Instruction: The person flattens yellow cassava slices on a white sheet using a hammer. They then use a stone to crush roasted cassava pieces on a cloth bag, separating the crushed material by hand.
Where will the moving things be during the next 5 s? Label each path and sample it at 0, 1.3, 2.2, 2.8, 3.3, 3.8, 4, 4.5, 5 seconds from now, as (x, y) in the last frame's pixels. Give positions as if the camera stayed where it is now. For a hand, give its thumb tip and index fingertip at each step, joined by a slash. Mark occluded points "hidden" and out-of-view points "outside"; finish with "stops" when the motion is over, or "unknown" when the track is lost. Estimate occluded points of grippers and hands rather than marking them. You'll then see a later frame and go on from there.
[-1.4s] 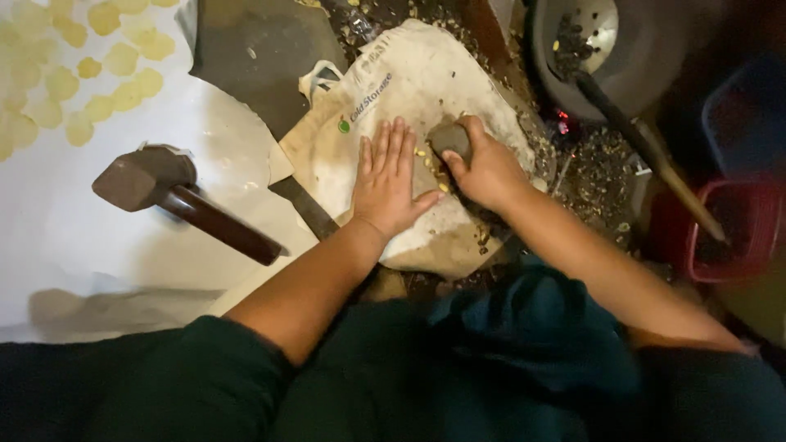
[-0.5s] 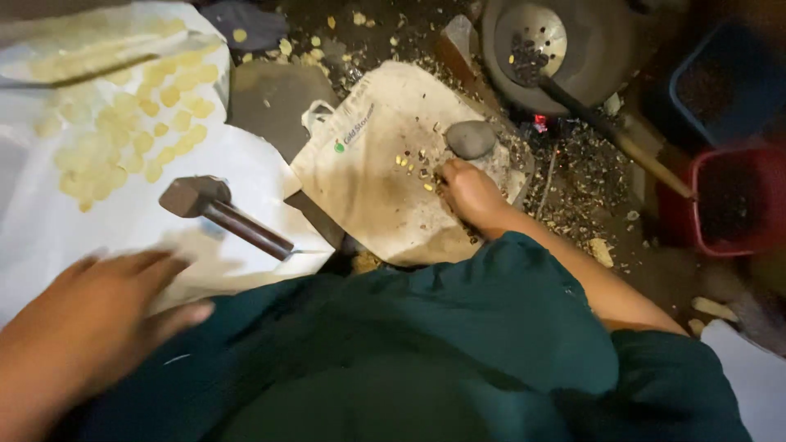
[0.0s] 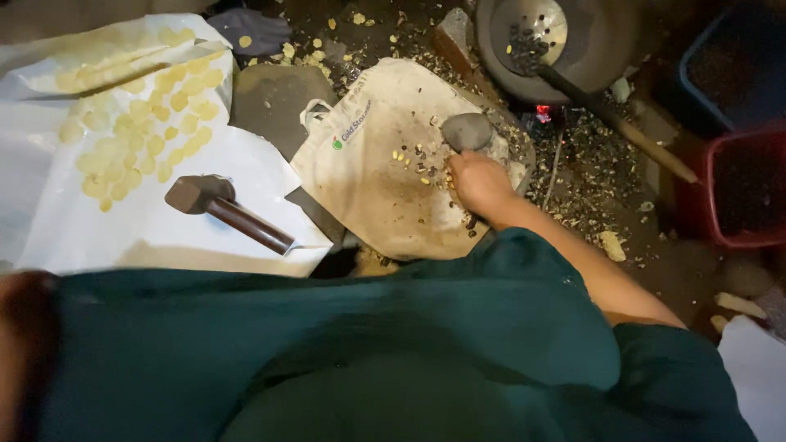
hammer with dark handle: (225, 209) (225, 209) (225, 209) (225, 209) (225, 209) (257, 181) (238, 166) (228, 145) (191, 136)
handful of small yellow pieces: (408, 163) (408, 163) (405, 155) (395, 140) hidden hidden hidden hidden hidden
left hand: (49, 284)/(64, 287) (398, 164)/(399, 152) (407, 155)/(406, 149) (405, 115)/(407, 127) (120, 153)/(137, 169) (178, 188)/(173, 180) (206, 164)/(202, 159) (174, 177)/(170, 169) (185, 170)/(185, 169)
right hand: (468, 181)/(463, 176) (473, 173)/(477, 167) (427, 185)/(422, 178) (446, 114)/(447, 102) (214, 221)/(232, 196) (250, 196)/(267, 183) (226, 182)/(249, 163) (216, 158)/(240, 141) (180, 146)/(204, 134)

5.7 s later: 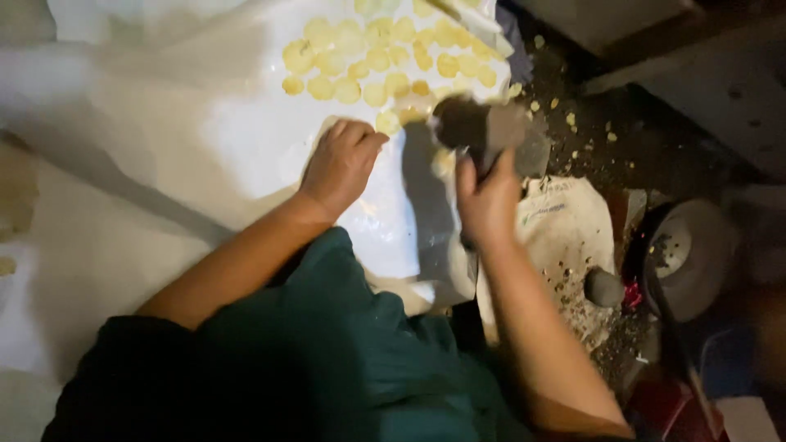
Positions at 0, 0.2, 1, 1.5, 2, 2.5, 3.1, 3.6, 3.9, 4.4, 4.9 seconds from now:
hammer with dark handle: (480, 147) (455, 165) (435, 163) (445, 147) (419, 169) (417, 153) (484, 116) (392, 150) (390, 165) (400, 144) (379, 124)
left hand: (378, 150)/(383, 142) (378, 149)/(375, 142) (378, 148)/(377, 140) (381, 151)/(378, 142) (351, 141)/(343, 138) (338, 141)/(335, 131) (365, 155)/(360, 148) (324, 139)/(321, 137) (313, 140)/(310, 129) (327, 133)/(328, 128) (318, 135)/(317, 118)
right hand: (454, 166)/(476, 168) (439, 170)/(465, 166) (423, 172)/(450, 169) (429, 155)/(452, 157) (408, 176)/(433, 165) (405, 165)/(430, 161) (447, 143)/(459, 156) (377, 165)/(402, 158) (387, 177)/(409, 168) (389, 154)/(409, 148) (372, 147)/(393, 144)

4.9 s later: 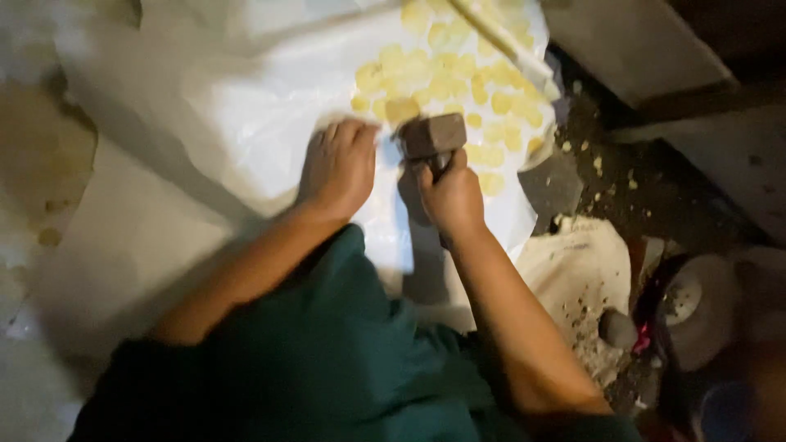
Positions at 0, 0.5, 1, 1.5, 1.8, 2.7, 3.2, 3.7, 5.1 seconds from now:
hammer with dark handle: (435, 151) (433, 147) (407, 142) (416, 153) (422, 124) (471, 233) (477, 238) stops
long-handled perforated ladle: (682, 374) (682, 374) (682, 374) (682, 374) (682, 374) (682, 374) (682, 374) (682, 374) (727, 421)
white sheet with yellow slices: (393, 147) (393, 147) (393, 147) (393, 147) (393, 147) (393, 151) (418, 126) stops
left hand: (380, 154)/(384, 139) (372, 147)/(368, 144) (364, 142)/(359, 129) (350, 141)/(351, 135) (348, 140)/(349, 130) (369, 120)/(350, 76) (365, 124)/(367, 83) (619, 293)/(657, 292) (594, 351)/(609, 329)
right hand: (427, 171)/(445, 171) (425, 159)/(445, 154) (415, 157)/(434, 150) (407, 167)/(430, 162) (411, 143)/(436, 137) (461, 240)/(480, 238) (601, 321)/(618, 311) (636, 403)/(632, 403) outside

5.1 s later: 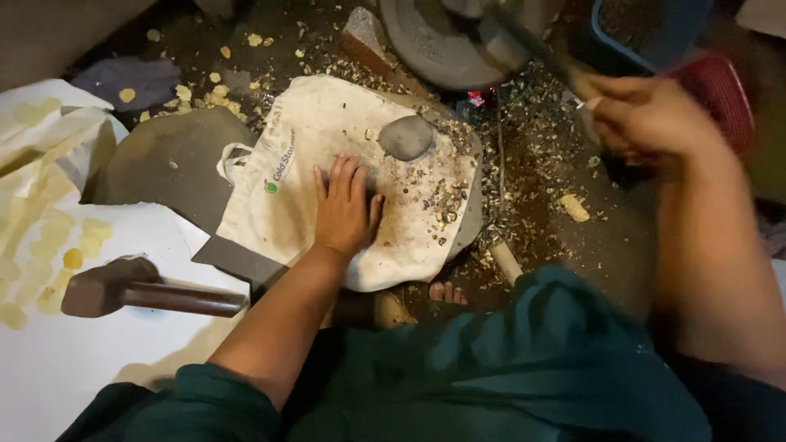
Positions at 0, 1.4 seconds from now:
long-handled perforated ladle: (559, 68) (480, 128)
left hand: (381, 196)/(367, 166) (396, 200)/(341, 148)
right hand: (593, 104)/(582, 81) (577, 227)/(561, 171)

